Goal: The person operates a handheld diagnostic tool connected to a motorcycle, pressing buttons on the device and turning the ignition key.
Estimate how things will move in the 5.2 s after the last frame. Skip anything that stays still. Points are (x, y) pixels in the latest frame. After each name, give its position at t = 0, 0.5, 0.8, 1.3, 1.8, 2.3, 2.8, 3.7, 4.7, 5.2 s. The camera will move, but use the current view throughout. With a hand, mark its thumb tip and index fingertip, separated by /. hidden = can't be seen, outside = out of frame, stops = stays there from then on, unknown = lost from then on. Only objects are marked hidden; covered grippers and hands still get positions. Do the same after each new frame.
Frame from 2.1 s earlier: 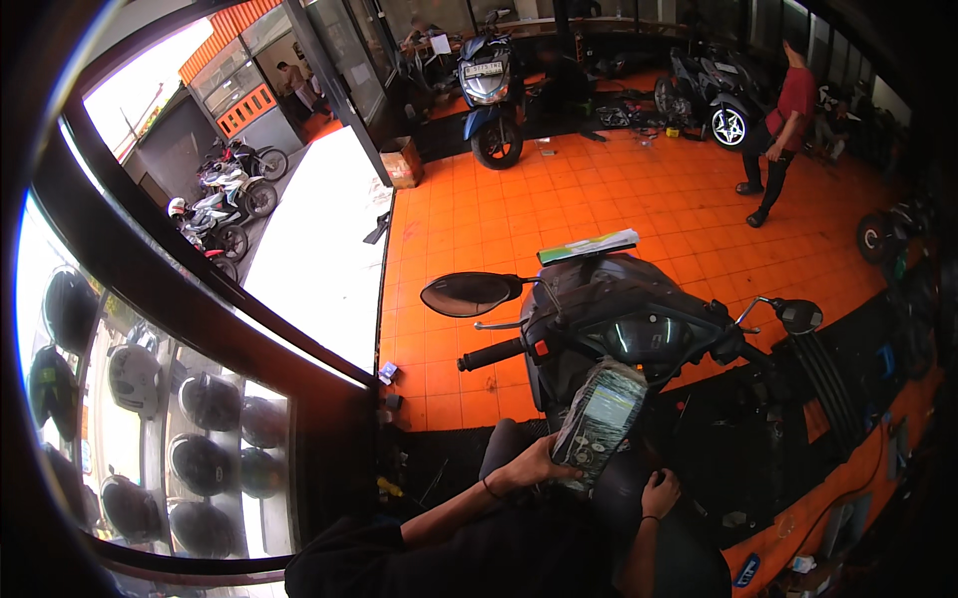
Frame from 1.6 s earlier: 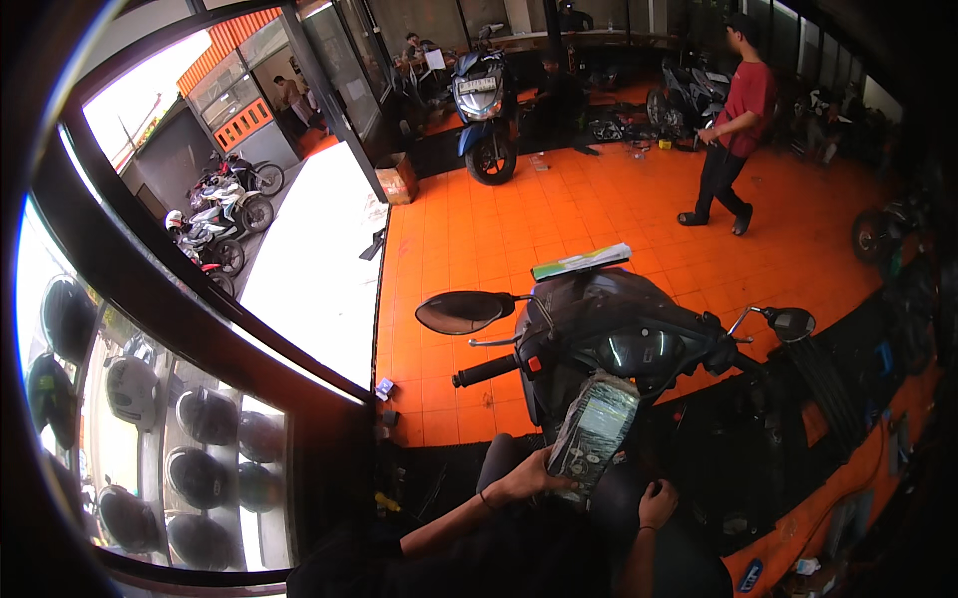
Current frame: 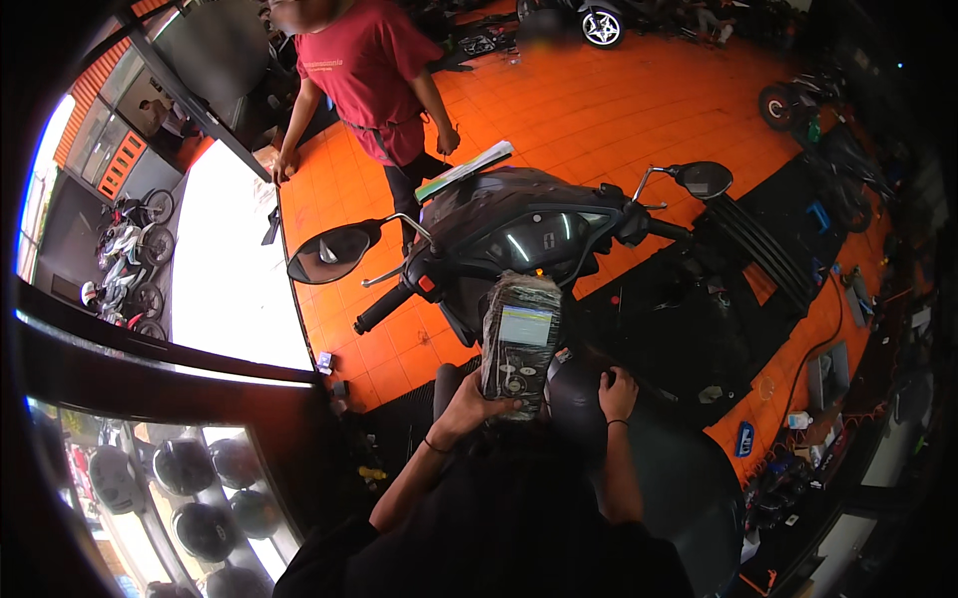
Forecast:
left hand: (523, 404)/(521, 372) (523, 405)/(518, 372) (521, 407)/(517, 372) (500, 390)/(509, 366) (511, 388)/(513, 371) stops
right hand: (606, 374)/(615, 368) (601, 367)/(605, 360) (544, 394)/(541, 365) (528, 403)/(533, 361) stops

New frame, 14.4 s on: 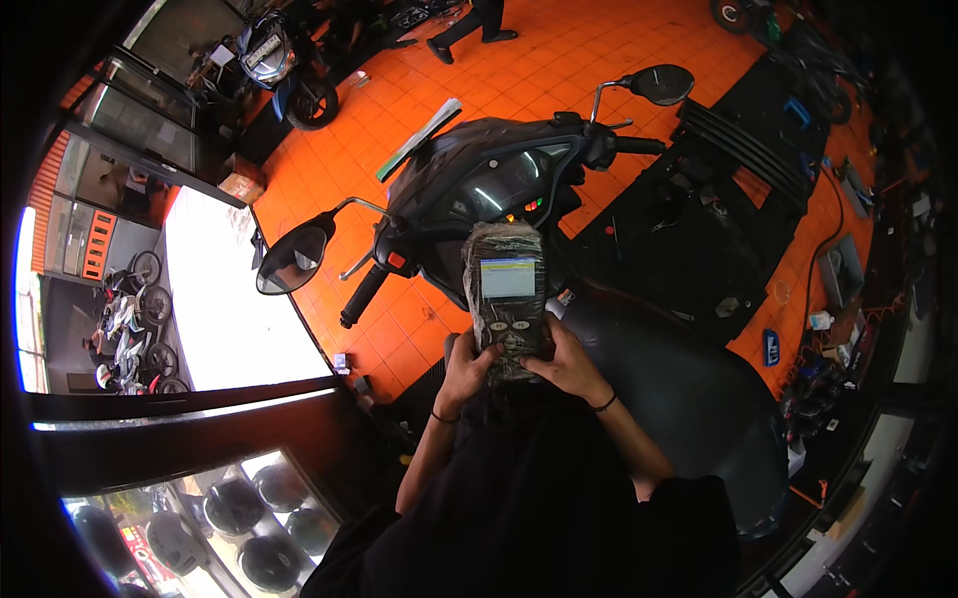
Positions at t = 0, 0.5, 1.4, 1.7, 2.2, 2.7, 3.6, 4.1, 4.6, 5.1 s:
left hand: (497, 347)/(503, 331) (498, 348)/(499, 334) (498, 347)/(500, 335) (498, 347)/(499, 334) (495, 349)/(500, 332) (499, 348)/(499, 335) (499, 348)/(499, 334) (497, 353)/(498, 332) (499, 368)/(495, 322) (499, 371)/(495, 324)

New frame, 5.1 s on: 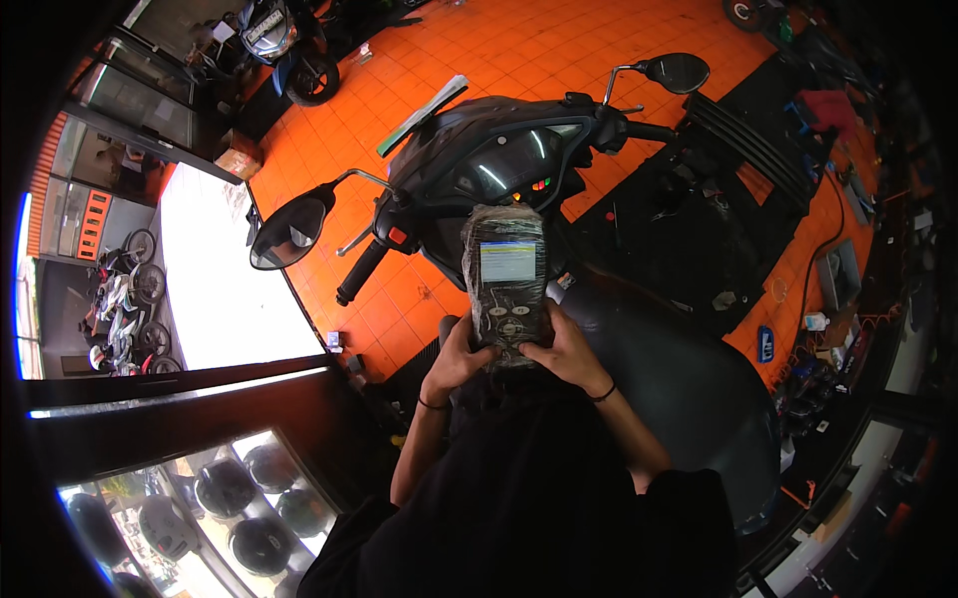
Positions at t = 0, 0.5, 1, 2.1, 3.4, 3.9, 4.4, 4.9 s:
plastic-wrapped handheld diagnostic tool: (507, 283) (509, 283) (509, 281) (503, 282) (453, 301) (446, 305) (449, 309) (455, 308)
left hand: (498, 353)/(495, 305) (498, 352)/(495, 304) (496, 351)/(494, 303) (494, 347)/(493, 305) (467, 362)/(460, 328) stops
right hand: (521, 346)/(526, 302) (521, 346)/(525, 303) (522, 345)/(527, 301) (516, 344)/(522, 298) (540, 189)/(543, 174) (535, 194)/(540, 180) (532, 193)/(536, 179) (540, 192)/(543, 181)

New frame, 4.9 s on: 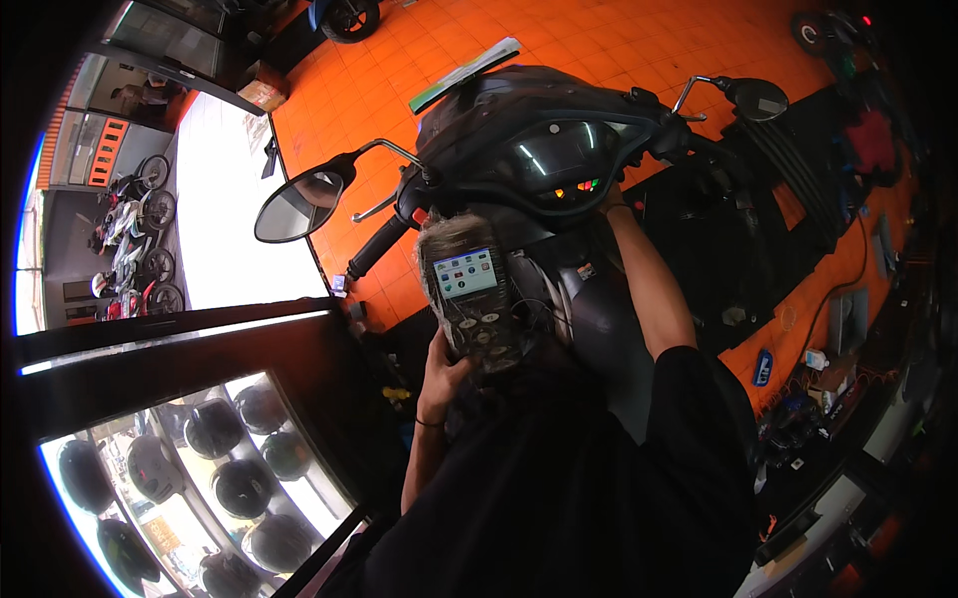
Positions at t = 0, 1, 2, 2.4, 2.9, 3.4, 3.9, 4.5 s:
plastic-wrapped handheld diagnostic tool: (470, 292) (472, 290) (471, 291) (471, 290) (459, 292) (460, 289) (483, 275) (470, 284)
left hand: (476, 359)/(469, 315) (472, 362)/(470, 313) (479, 347)/(470, 312) (480, 349)/(469, 312) (470, 347)/(464, 315) (469, 345)/(466, 313) (461, 327)/(476, 303) (457, 329)/(475, 305)
right hand: (577, 175)/(582, 165) (580, 170)/(584, 162) (587, 169)/(589, 163) (587, 169)/(588, 164) (577, 170)/(576, 167) (573, 171)/(579, 164) (568, 168)/(575, 155) (567, 201)/(568, 198)

